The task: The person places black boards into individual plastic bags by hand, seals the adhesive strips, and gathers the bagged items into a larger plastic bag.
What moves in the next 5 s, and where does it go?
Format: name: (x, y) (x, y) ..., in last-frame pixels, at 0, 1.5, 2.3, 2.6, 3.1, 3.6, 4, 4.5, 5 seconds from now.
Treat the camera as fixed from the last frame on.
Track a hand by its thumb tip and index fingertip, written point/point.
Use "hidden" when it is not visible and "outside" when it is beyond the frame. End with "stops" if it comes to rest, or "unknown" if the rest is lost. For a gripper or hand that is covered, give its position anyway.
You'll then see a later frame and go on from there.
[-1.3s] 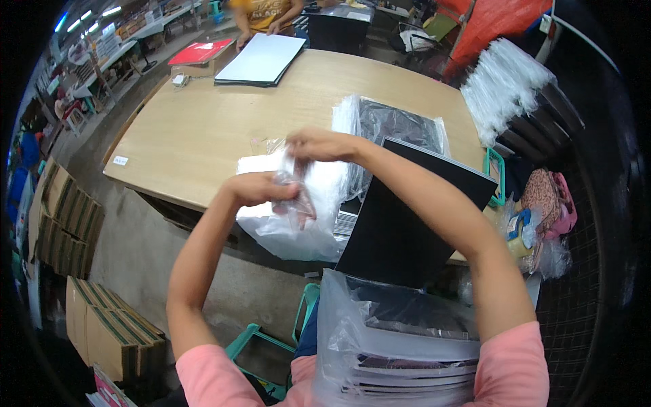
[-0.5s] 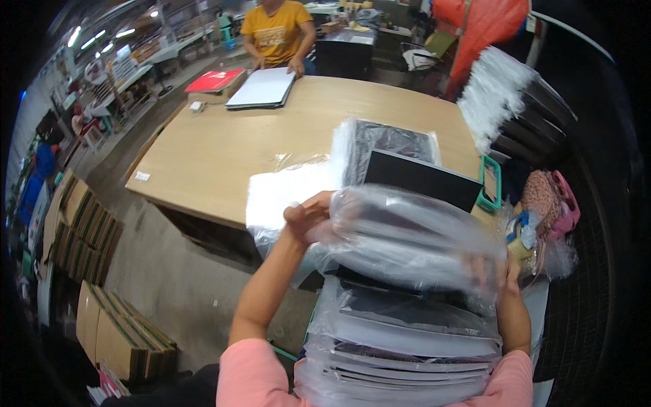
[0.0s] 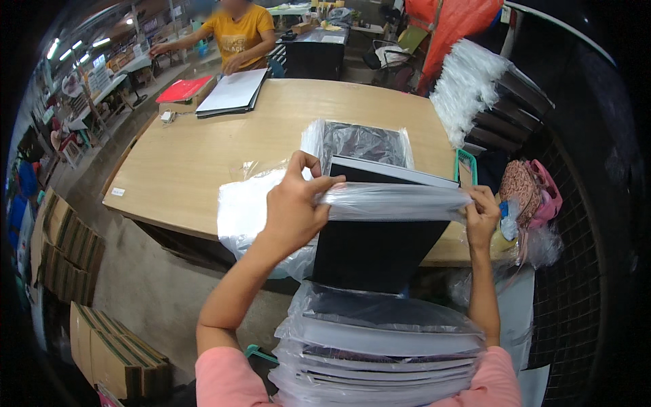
clear plastic bag: (397, 201) (390, 310) (387, 309) (387, 309) (387, 309) hidden hidden hidden hidden
black and grey board: (378, 239) (397, 308) (393, 312) (393, 312) (393, 312) hidden hidden hidden hidden
clear plastic bag: hidden hidden hidden (264, 204) (261, 208) (366, 255) (379, 244) (396, 219) (402, 262)
black and grey board: hidden (379, 221) (379, 221) (379, 221) (379, 221) (379, 221) (379, 221) (374, 249) (399, 258)
left hand: (322, 197)/(342, 170) (311, 284)/(311, 288) (245, 178)/(244, 169) (253, 168)/(250, 166) (257, 177)/(268, 184) (280, 290)/(302, 278) (274, 232)/(298, 220) (327, 218)/(338, 203) (342, 235)/(342, 245)
right hand: (469, 200)/(465, 186) (414, 297)/(410, 299) (416, 252)/(425, 234) (275, 168)/(275, 155) (268, 153)/(268, 150) (439, 215)/(425, 239) (467, 237)/(457, 244) (473, 213)/(468, 192) (489, 249)/(484, 239)

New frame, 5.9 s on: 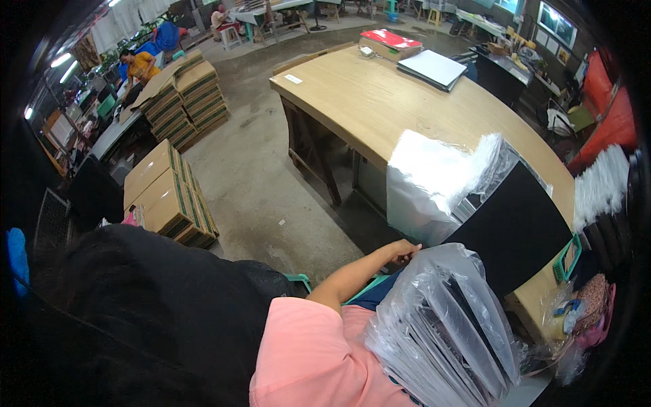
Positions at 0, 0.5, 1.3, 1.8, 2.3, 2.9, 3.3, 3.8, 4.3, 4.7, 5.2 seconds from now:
clear plastic bag: (463, 280) (477, 298) hidden hidden hidden hidden hidden hidden hidden hidden hidden
black and grey board: (468, 285) (481, 304) hidden hidden hidden hidden hidden hidden hidden hidden hidden
clear plastic bag: hidden hidden (443, 176) (446, 165) (449, 165) (459, 181) (510, 209) (543, 215) (528, 242) (496, 266) (470, 311)
black and grey board: (509, 229) (509, 229) (509, 229) (509, 229) (509, 229) (509, 229) (509, 229) (494, 249) (493, 270) (495, 268) (471, 316)
left hand: (422, 244)/(415, 255) (407, 150)/(402, 144) (429, 140)/(429, 139) (450, 132)/(446, 132) (455, 137)/(454, 124) (431, 142)/(454, 154) (458, 138)/(502, 150) (509, 179)/(526, 166) (499, 201)/(495, 210) (441, 236)/(438, 243) (379, 189)/(373, 187)
right hand: (499, 323)/(497, 322) (499, 320)/(505, 322) (463, 157)/(466, 147) (464, 133)/(464, 133) (466, 133)/(465, 133) (519, 234)/(501, 245) (559, 291)/(536, 303) (569, 250)/(573, 239) (564, 282)/(559, 277) (514, 311)/(509, 302) (477, 316)/(484, 315)

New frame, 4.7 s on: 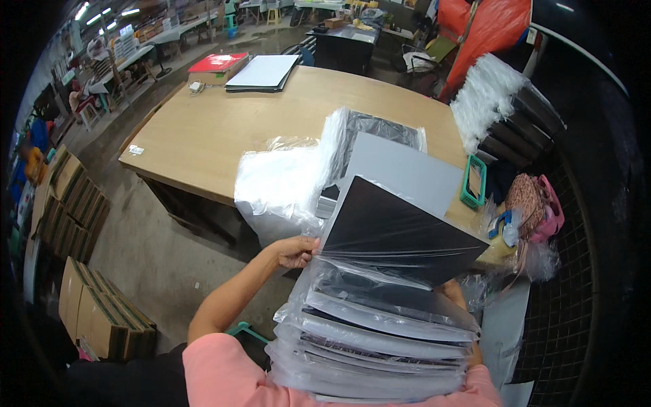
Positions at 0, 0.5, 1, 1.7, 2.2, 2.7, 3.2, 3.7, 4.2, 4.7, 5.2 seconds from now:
clear plastic bag: (392, 239) (398, 283) (390, 289) hidden hidden hidden hidden hidden hidden hidden hidden
black and grey board: (397, 236) (404, 285) (392, 292) hidden hidden hidden hidden hidden hidden hidden hidden
clear plastic bag: hidden hidden (285, 186) (285, 181) (274, 175) (374, 203) (415, 250) (411, 165) (406, 216) (401, 268) (389, 286)
black and grey board: (405, 175) (405, 175) (405, 175) (405, 175) (405, 175) (405, 175) (405, 175) (391, 206) (400, 222) (401, 271) (392, 289)
left hand: (320, 241)/(322, 248) (246, 222)/(241, 223) (271, 153)/(266, 148) (283, 148)/(274, 128) (283, 155)/(284, 152) (305, 249)/(320, 238) (351, 213)/(371, 225) (349, 159)/(364, 132) (344, 191)/(343, 201) (316, 251)/(320, 256) (268, 200)/(270, 204)
right hand: (438, 267)/(429, 260) (408, 283)/(416, 278) (361, 197)/(363, 182) (298, 140)/(299, 137) (296, 136)/(295, 134) (457, 193)/(448, 211) (438, 270)/(437, 274) (468, 185)/(469, 180) (479, 222)/(473, 217) (420, 284)/(416, 283) (413, 282)/(418, 281)

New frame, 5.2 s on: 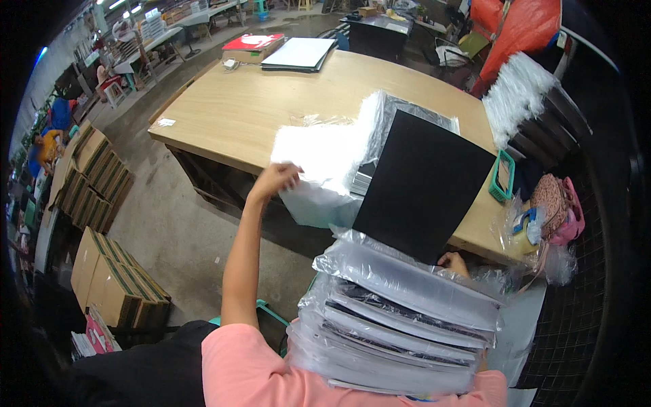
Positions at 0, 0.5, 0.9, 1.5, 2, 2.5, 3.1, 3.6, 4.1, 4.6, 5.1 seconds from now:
clear plastic bag: hidden (316, 166) (318, 156) (319, 154) (348, 155) (424, 179) (445, 162) (442, 183) (429, 235) (427, 271) (427, 271)
black and grey board: (422, 188) (422, 188) (422, 188) (422, 188) (422, 188) (422, 188) (422, 195) (427, 214) (434, 232) (431, 269) (431, 269)
left hand: (299, 174)/(301, 178) (287, 133)/(285, 131) (305, 118)/(299, 108) (310, 113)/(313, 122) (287, 154)/(314, 140) (339, 146)/(374, 133) (374, 153)/(399, 128) (383, 158)/(376, 172) (347, 224)/(352, 232) (276, 211)/(273, 212) (291, 130)/(280, 123)
right hand: (435, 268)/(441, 267) (400, 161)/(400, 145) (319, 118)/(318, 111) (319, 110)/(323, 107) (447, 190)/(431, 196) (505, 216)/(498, 218) (500, 188)/(499, 166) (505, 204)/(497, 205) (466, 270)/(458, 265) (425, 266)/(434, 263) (462, 239)/(471, 224)

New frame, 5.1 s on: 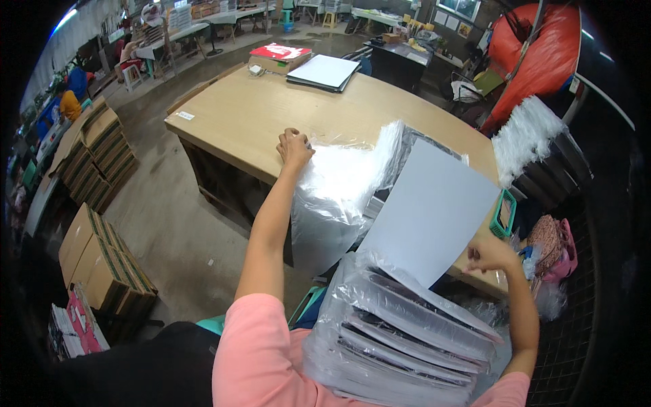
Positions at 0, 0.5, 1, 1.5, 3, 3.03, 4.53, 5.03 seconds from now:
stack of bagged boards: (402, 336) (402, 336) (402, 336) (402, 336) (402, 336) (402, 336) (403, 298) (444, 294)
clear plastic bag: (331, 193) (331, 188) (334, 193) (435, 234) (428, 252) (429, 256) hidden hidden
black and grey board: (429, 214) (429, 214) (429, 214) (429, 214) (430, 252) (432, 256) hidden hidden
left hand: (312, 147)/(301, 138) (341, 144)/(336, 133) (345, 146)/(349, 158) (362, 228)/(380, 220) (369, 224)/(367, 230) (368, 227)/(364, 234) (299, 350)/(390, 260) (405, 320)/(409, 282)
right hand: (462, 269)/(472, 256) (348, 141)/(349, 135) (354, 130)/(354, 126) (498, 204)/(482, 215) (481, 278)/(470, 270) (477, 282)/(467, 274) (439, 273)/(448, 259) (451, 292)/(465, 278)

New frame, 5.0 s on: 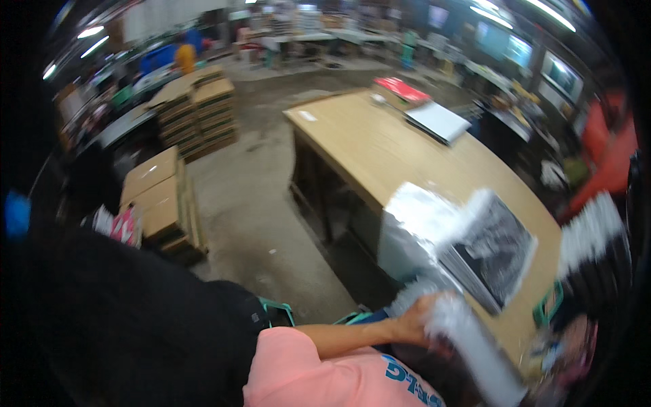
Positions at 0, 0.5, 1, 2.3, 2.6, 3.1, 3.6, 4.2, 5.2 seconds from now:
stack of bagged boards: (473, 351) (569, 219) (536, 215) (545, 214) (535, 205) (538, 207) (529, 206) (528, 207) (544, 216)
left hand: (440, 351)/(459, 317) (586, 166)/(574, 137) (553, 143)/(543, 118) (552, 180)/(532, 151) (540, 174)/(519, 147) (544, 177)/(522, 147) (537, 175)/(515, 141) (539, 176)/(515, 140) (554, 183)/(548, 152)
right hand: (479, 352)/(495, 345) (604, 260)/(604, 251) (598, 226)/(588, 213) (620, 129)/(616, 119) (595, 135)/(591, 134) (580, 106)/(578, 100) (567, 112)/(561, 105) (609, 251)/(605, 240) (580, 242)/(579, 235)

